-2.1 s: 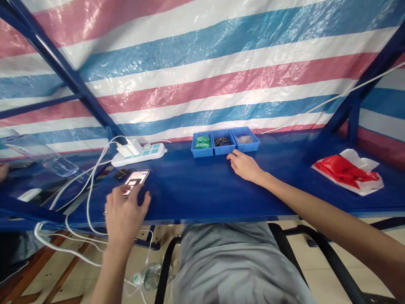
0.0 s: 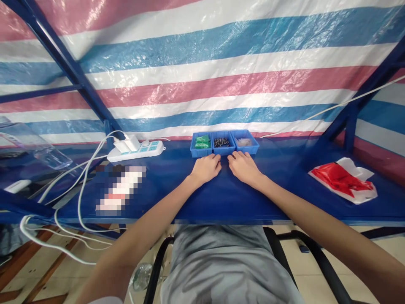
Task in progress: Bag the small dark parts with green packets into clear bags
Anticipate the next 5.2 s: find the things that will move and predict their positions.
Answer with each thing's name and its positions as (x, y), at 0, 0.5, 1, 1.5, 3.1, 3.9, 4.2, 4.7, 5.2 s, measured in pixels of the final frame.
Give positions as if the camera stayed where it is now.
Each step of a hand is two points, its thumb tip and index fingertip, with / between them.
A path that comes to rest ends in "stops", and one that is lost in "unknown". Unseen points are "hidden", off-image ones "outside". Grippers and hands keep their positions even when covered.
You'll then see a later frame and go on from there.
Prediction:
blue plastic bin: (201, 144) (201, 144) (202, 144) (199, 153) (208, 161) (215, 160) (215, 156) (224, 152) (221, 151)
bunch of green packets: (202, 142) (202, 142) (203, 141) (200, 151) (207, 161) (216, 157) (220, 160) (225, 162) (230, 165)
left hand: (219, 163)/(219, 162) (218, 163)/(220, 162) (203, 147)/(204, 149) (194, 141)/(197, 141) (197, 141)/(199, 144) (213, 149)/(211, 140) (219, 154)/(211, 138) (232, 166)/(222, 138) (227, 162)/(220, 137)
right hand: (231, 162)/(230, 161) (230, 163)/(229, 162) (233, 158)/(228, 147) (222, 169)/(211, 157) (217, 171)/(207, 162) (220, 169)/(215, 149) (222, 169)/(216, 149) (224, 170)/(221, 142) (225, 172)/(218, 152)

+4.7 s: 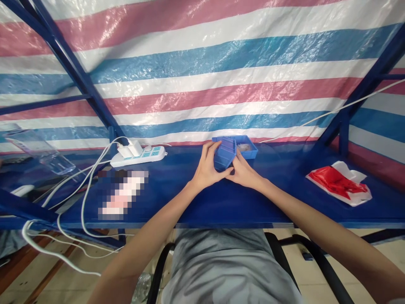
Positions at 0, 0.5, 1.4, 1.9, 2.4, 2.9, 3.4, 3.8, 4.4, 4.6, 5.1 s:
blue plastic bin: (225, 155) (223, 155) (199, 148) (194, 146) (198, 147) (204, 148) stops
bunch of green packets: (226, 166) (231, 169) (223, 173) (219, 174) (219, 174) (219, 174) (219, 174) (220, 174) (221, 174) stops
left hand: (233, 170)/(223, 143) (228, 166)/(221, 142) (204, 146)/(187, 126) (184, 137)/(176, 135) unknown
right hand: (225, 174)/(222, 147) (226, 176)/(219, 156) (240, 190)/(227, 162) (243, 165)/(236, 154) (244, 154)/(238, 150) (241, 157)/(233, 151) (238, 157)/(233, 153) (238, 171)/(232, 164) (241, 172)/(237, 163) (243, 175)/(239, 163) (239, 170)/(235, 164)

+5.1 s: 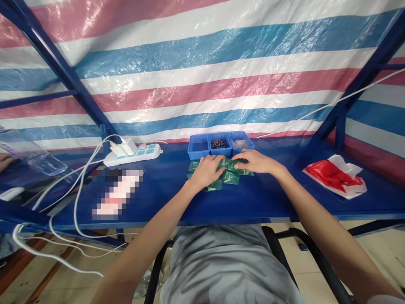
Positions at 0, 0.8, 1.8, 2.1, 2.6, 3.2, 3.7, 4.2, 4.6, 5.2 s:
blue plastic bin: (220, 144) (220, 144) (220, 144) (220, 144) (220, 144) (220, 144) (220, 144) (220, 144) (220, 144) (227, 139)
pile of small dark parts: (218, 144) (218, 144) (218, 144) (218, 144) (218, 144) (218, 144) (218, 144) (218, 144) (218, 144) (225, 138)
left hand: (224, 168)/(226, 159) (230, 180)/(227, 172) (206, 187)/(206, 182) (203, 175)/(203, 168) (213, 150)/(214, 148) (214, 152)/(214, 149) (214, 153)/(214, 149) (214, 155)/(214, 149) (214, 154)/(214, 150) (219, 152)/(219, 148)
right hand: (235, 166)/(231, 161) (237, 170)/(233, 160) (239, 169)/(237, 159) (241, 155)/(239, 151) (234, 152)/(233, 149) (234, 149)/(232, 148) (233, 148)/(232, 148) (233, 149)/(232, 148) (234, 148)/(232, 147) (237, 131)/(228, 139)

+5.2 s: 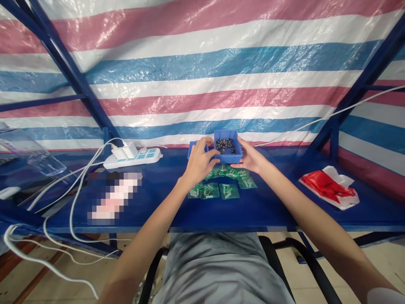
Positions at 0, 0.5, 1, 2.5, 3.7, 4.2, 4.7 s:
blue plastic bin: (227, 147) (221, 154) (214, 159) (223, 156) (219, 151) stops
pile of small dark parts: (225, 145) (222, 163) (214, 167) (218, 182) stops
left hand: (219, 159)/(219, 155) (211, 183)/(201, 164) (214, 189)/(205, 172) (212, 187)/(206, 173) (215, 159)/(216, 155) (212, 157)/(215, 156) (210, 156)/(214, 156)
right hand: (237, 139)/(229, 147) (225, 152)/(224, 148) (216, 160)/(222, 144) (233, 163)/(226, 143) (241, 151)/(240, 151) stops

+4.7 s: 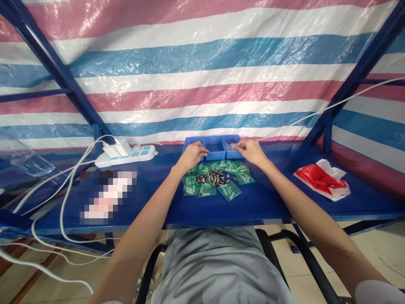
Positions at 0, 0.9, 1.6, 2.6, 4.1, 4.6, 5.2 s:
pile of small dark parts: (213, 178) (213, 178) (213, 178) (221, 174) (214, 177) stops
left hand: (206, 153)/(210, 153) (237, 194)/(229, 172) (204, 191)/(200, 170) (216, 180)/(216, 174) (209, 154)/(210, 152) stops
right hand: (238, 148)/(236, 149) (240, 144)/(239, 146) (241, 182)/(245, 171) (240, 182)/(243, 171) (241, 148)/(244, 152) stops

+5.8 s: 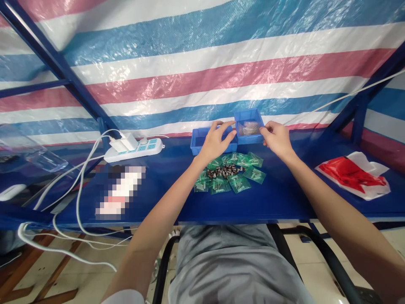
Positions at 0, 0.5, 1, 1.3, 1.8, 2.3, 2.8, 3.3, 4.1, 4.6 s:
blue plastic bin: (249, 127) (241, 125) (242, 125) (243, 125) (244, 125) (244, 126) (242, 127) (237, 129) (230, 136) (234, 131)
small clear bag: hidden hidden hidden hidden (243, 128) (241, 119) (235, 118) (211, 152) hidden hidden
bunch of clear bags: (250, 128) (243, 130) (243, 129) (245, 131) (247, 134) (247, 136) (245, 135) (239, 137) (232, 144) (237, 142)
left hand: (235, 132)/(235, 123) (251, 140)/(242, 124) (248, 138)/(241, 130) (248, 137)/(241, 130) (249, 133)/(240, 130) (245, 126)/(242, 119) (240, 124)/(236, 124) (217, 156)/(210, 163) (224, 157)/(218, 145) (235, 149)/(234, 138)

